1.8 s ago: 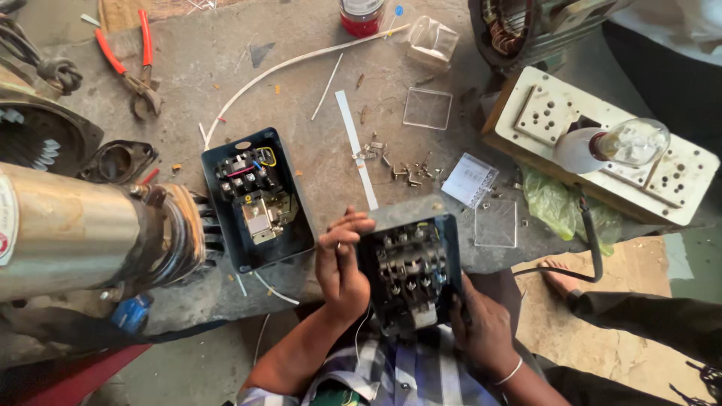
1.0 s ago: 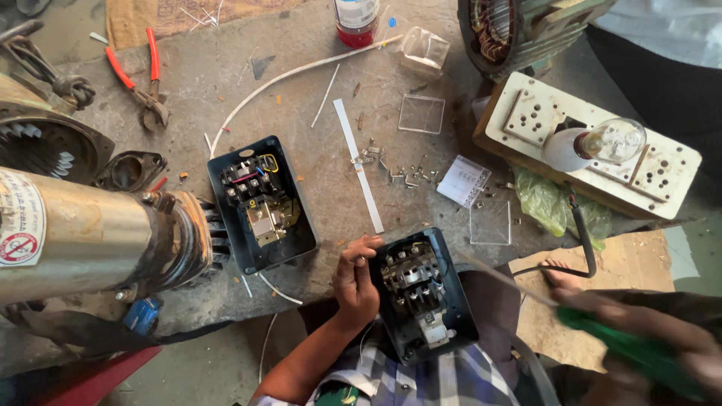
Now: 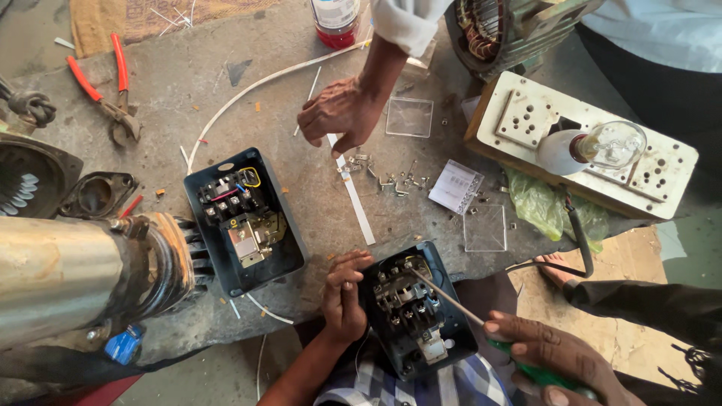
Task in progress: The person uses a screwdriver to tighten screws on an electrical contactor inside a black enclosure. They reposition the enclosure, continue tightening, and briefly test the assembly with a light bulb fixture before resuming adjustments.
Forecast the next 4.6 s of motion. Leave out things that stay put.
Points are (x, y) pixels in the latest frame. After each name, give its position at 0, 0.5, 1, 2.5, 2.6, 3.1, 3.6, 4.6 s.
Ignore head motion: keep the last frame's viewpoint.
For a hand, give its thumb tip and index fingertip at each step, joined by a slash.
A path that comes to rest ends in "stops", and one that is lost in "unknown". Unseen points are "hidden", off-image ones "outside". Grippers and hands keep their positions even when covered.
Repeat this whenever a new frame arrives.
green-handled screwdriver: (508, 347) (486, 377) (474, 342) hidden (435, 342) (432, 353) (441, 363) (453, 376)
right hand: (554, 392)/(520, 348) outside (475, 370)/(462, 355) (450, 383)/(418, 359) (450, 385)/(414, 366) (441, 386)/(402, 377) (451, 379)/(418, 369) outside/(450, 398)

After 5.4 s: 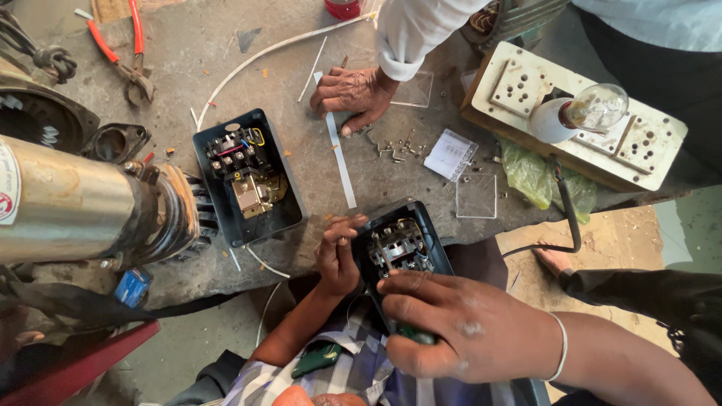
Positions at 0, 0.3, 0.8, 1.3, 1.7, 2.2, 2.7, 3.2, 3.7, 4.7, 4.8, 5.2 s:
black enclosure with contactor: (403, 262) (403, 257) (407, 270) (395, 213) (381, 207) stops
green-handled screwdriver: (408, 327) (391, 307) (508, 323) (497, 268) (473, 250) (496, 247) (430, 208) (366, 170) (378, 151) (338, 131) (329, 140) (328, 145)
thin white wire: hidden hidden (337, 307) (346, 260) (345, 230) (359, 252) (378, 258) (383, 262) (384, 264) (382, 263) stops
left hand: (346, 234)/(353, 234) (349, 234)/(355, 234) (354, 218)/(360, 206) (342, 181)/(348, 161) (341, 191)/(337, 176) (343, 187)/(340, 175) (347, 185)/(343, 176) (353, 189)/(351, 178) (355, 189)/(353, 176) (356, 185)/(353, 176) (354, 186)/(351, 177) (357, 181)/(352, 176)
right hand: (409, 355)/(389, 341) (408, 341)/(366, 332) (467, 327)/(473, 286) (447, 276)/(449, 256) (465, 265)/(471, 235) (542, 216)/(500, 197) (393, 205)/(391, 179) (366, 188)/(366, 150) (357, 164)/(374, 119) (338, 139)/(314, 107) (334, 155)/(307, 121) (328, 154)/(307, 130)

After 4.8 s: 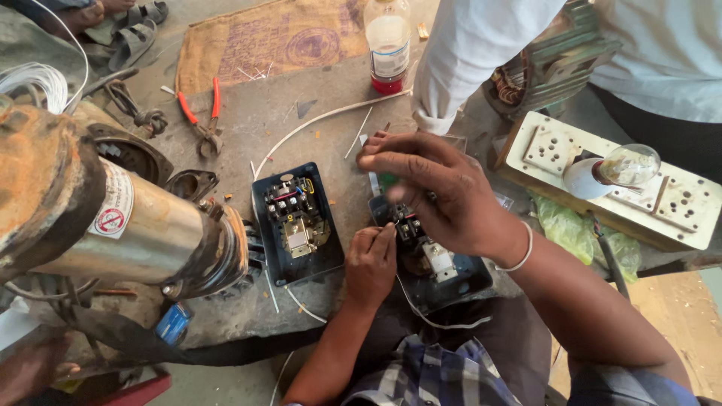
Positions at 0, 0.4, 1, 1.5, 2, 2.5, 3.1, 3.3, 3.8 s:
green-handled screwdriver: (387, 182) (389, 184) (399, 191) (395, 186) (392, 181) (394, 170) (425, 161) (577, 195) (497, 323)
thin white wire: (416, 312) (417, 309) (417, 312) (418, 315) (417, 314) (418, 315) (414, 306) (417, 310) (392, 234)
left hand: (391, 236)/(390, 227) (394, 231)/(390, 226) (393, 232)/(390, 225) (392, 229)/(389, 222) (392, 230)/(390, 219) (392, 230)/(390, 220) (393, 251)/(389, 229) (415, 311)/(418, 283) (388, 259)/(386, 235)
right hand: (389, 196)/(371, 165) (387, 192)/(373, 170) (394, 215)/(385, 180) (390, 206)/(362, 162) (384, 196)/(359, 149) (401, 186)/(363, 142) (418, 179)/(406, 127) (538, 208)/(569, 152) (472, 332)/(472, 321)

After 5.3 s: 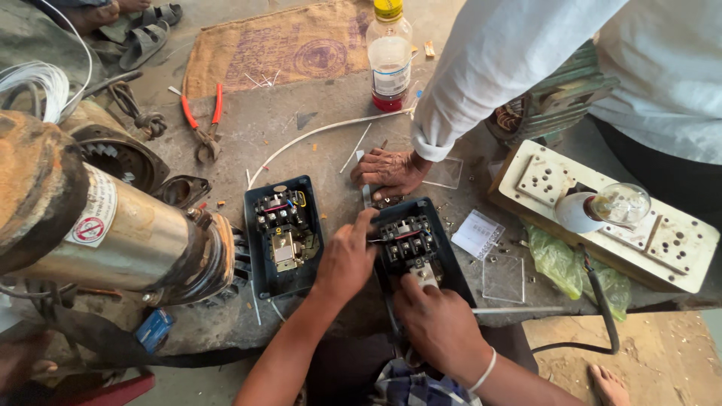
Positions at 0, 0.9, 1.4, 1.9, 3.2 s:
green-handled screwdriver: (491, 310) (493, 296) (488, 325) (439, 330) (453, 292)
thin white wire: (375, 241) (380, 245) (382, 261) stops
left hand: (376, 243)/(373, 209) (390, 294)/(397, 282) (392, 297)/(388, 289) stops
right hand: (411, 317)/(407, 303) (426, 311)/(409, 284) (492, 364)/(471, 328) (441, 361)/(423, 333) (429, 306)/(481, 276)

